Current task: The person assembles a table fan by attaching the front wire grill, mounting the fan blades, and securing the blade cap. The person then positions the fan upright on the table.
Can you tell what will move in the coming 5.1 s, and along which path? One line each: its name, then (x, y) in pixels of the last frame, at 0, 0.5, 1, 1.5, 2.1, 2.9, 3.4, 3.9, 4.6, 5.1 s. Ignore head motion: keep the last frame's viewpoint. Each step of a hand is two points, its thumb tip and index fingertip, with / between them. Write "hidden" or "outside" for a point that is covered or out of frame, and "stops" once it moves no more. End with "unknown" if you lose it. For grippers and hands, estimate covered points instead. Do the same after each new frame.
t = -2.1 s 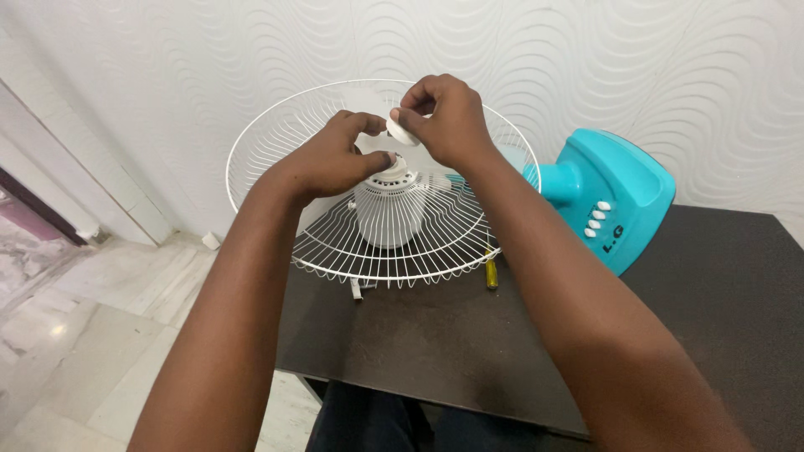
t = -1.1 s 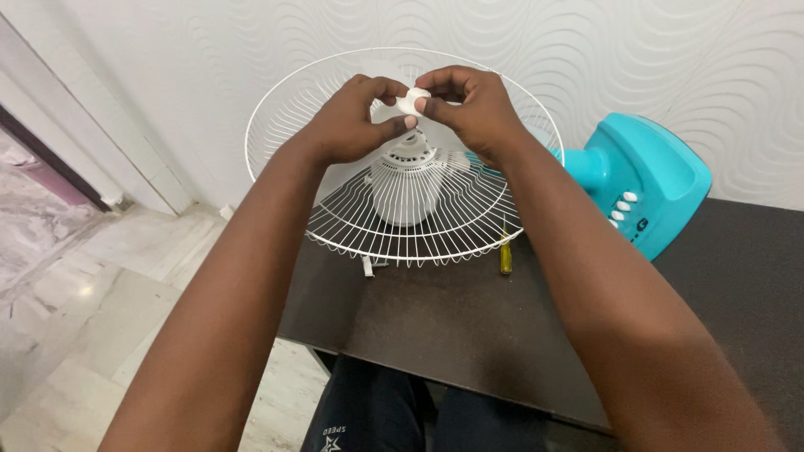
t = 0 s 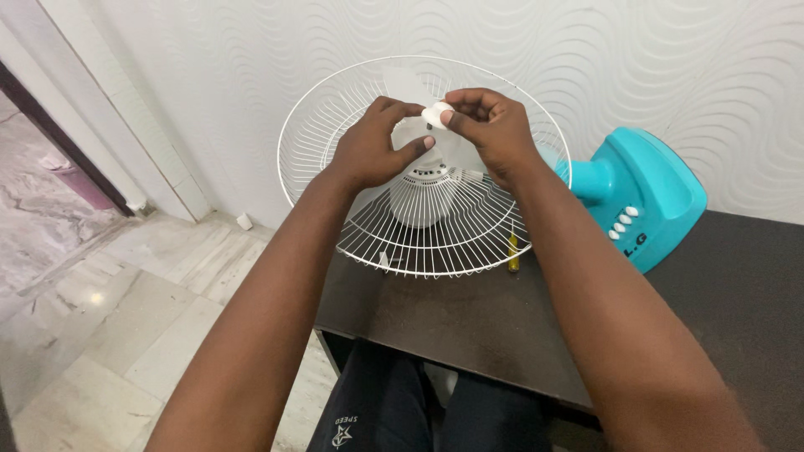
translucent three-wing fan blade: (418, 128) (418, 137) (425, 145) stops
left hand: (430, 145)/(420, 113) (433, 146)/(417, 112) (419, 138)/(413, 108) (416, 132)/(411, 105) (424, 139)/(420, 111) (409, 137)/(413, 108) stops
right hand: (443, 119)/(446, 100) (434, 129)/(437, 112) (434, 136)/(439, 109) (441, 139)/(445, 112) (443, 136)/(446, 116) (447, 138)/(443, 106) (446, 131)/(447, 100) stops

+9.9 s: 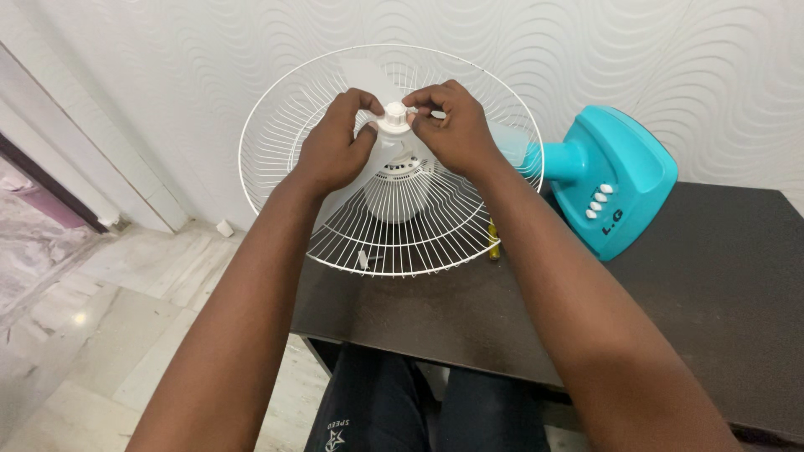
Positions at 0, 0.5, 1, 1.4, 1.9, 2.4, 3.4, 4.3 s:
left hand: (373, 130)/(376, 110) (374, 130)/(378, 104) (375, 130)/(381, 114) (374, 132)/(381, 115) (376, 130)/(380, 107) (375, 130)/(380, 108) (376, 129)/(380, 109) (391, 124)/(388, 100)

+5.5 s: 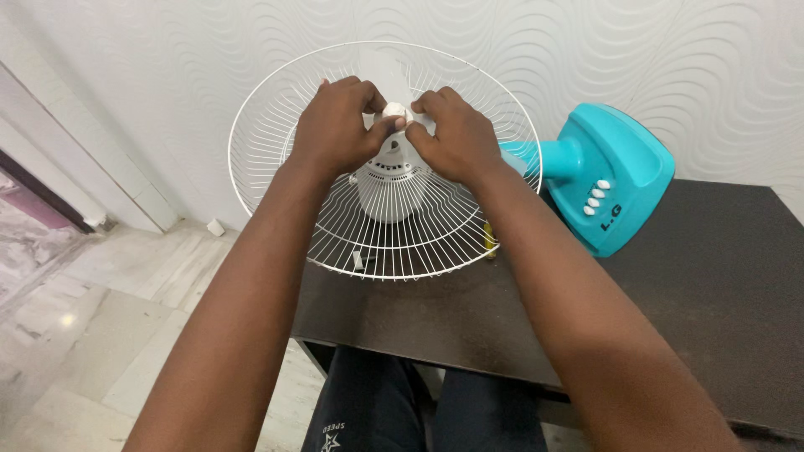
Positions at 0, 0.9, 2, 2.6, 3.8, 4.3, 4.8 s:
translucent three-wing fan blade: (396, 138) (399, 141) (414, 130) (422, 129) (417, 128) (414, 128) (417, 135)
left hand: (402, 122)/(378, 118) (395, 122)/(390, 109) (405, 122)/(388, 111) (409, 120)/(394, 110) (406, 126)/(392, 114) stops
right hand: (409, 128)/(419, 111) (413, 127)/(418, 110) (398, 143)/(421, 114) (394, 149)/(422, 116) (399, 158)/(415, 116) (394, 158)/(415, 119) (400, 165)/(422, 111)

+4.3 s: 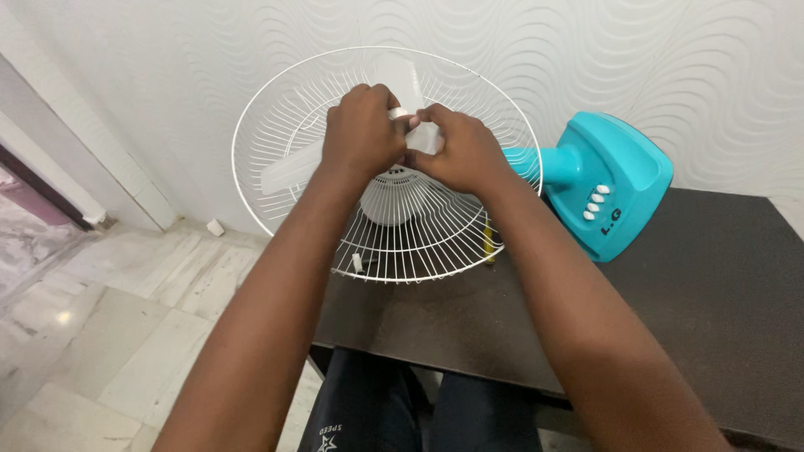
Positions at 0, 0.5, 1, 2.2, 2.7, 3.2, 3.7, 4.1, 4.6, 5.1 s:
teal table fan with white wire grill: (438, 191) (441, 194) (445, 203) (487, 167) (490, 164) (493, 167) (496, 173) (485, 171) stops
white round blade cap: (401, 117) (404, 125) (406, 142) (405, 142) (398, 135) (392, 139) (386, 142) (390, 141) (396, 137) (396, 137)
translucent three-wing fan blade: (420, 132) (420, 141) (425, 151) (424, 153) (417, 148) (412, 148) (408, 148) (407, 143) stops
small white plastic knob with screw: (357, 262) (357, 262) (357, 262) (357, 262) (357, 262) (386, 276) (476, 280) (496, 272) (509, 269) (538, 210)
left hand: (416, 120)/(392, 116) (413, 128)/(394, 117) (417, 149)/(405, 125) (409, 148)/(396, 130) (403, 140)/(391, 123) (394, 144)/(384, 128) (384, 145)/(373, 130) (395, 175)/(388, 150) (492, 250)/(474, 230) (483, 250)/(478, 239)
right hand: (400, 162)/(420, 123) (405, 168)/(427, 116) (406, 187)/(429, 126) (388, 311)/(395, 303) (339, 360)/(351, 292) (380, 331)/(383, 287) (471, 290)/(476, 277) (482, 276)/(484, 258) (493, 271)/(500, 258) (525, 210)/(539, 202)

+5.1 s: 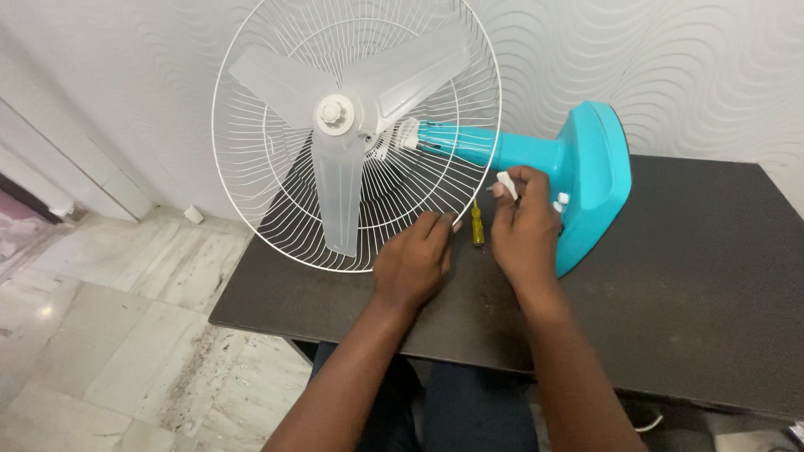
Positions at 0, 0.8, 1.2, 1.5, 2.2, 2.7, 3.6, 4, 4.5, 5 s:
teal table fan with white wire grill: (450, 141) (453, 143) (454, 145) (455, 146) (456, 150) (458, 149) (460, 150) stops
small white plastic knob with screw: (506, 183) (468, 111) (458, 121) (459, 120) (465, 123) (468, 125) (463, 129) (465, 131) stops
left hand: (456, 228)/(451, 217) (452, 236)/(448, 228) (455, 238)/(448, 232) (454, 241)/(450, 235) (459, 244)/(453, 237) (464, 246)/(454, 240) (464, 246)/(455, 242) (461, 249)/(453, 243) (463, 252)/(455, 246) (463, 255)/(454, 248)
right hand: (498, 183)/(513, 174) (469, 126)/(474, 109) (463, 130)/(459, 115) (463, 128)/(462, 114) (466, 124)/(463, 108) (470, 128)/(467, 115) (472, 133)/(476, 123) (479, 137)/(479, 136) (473, 140)/(462, 130) (471, 136)/(471, 136)

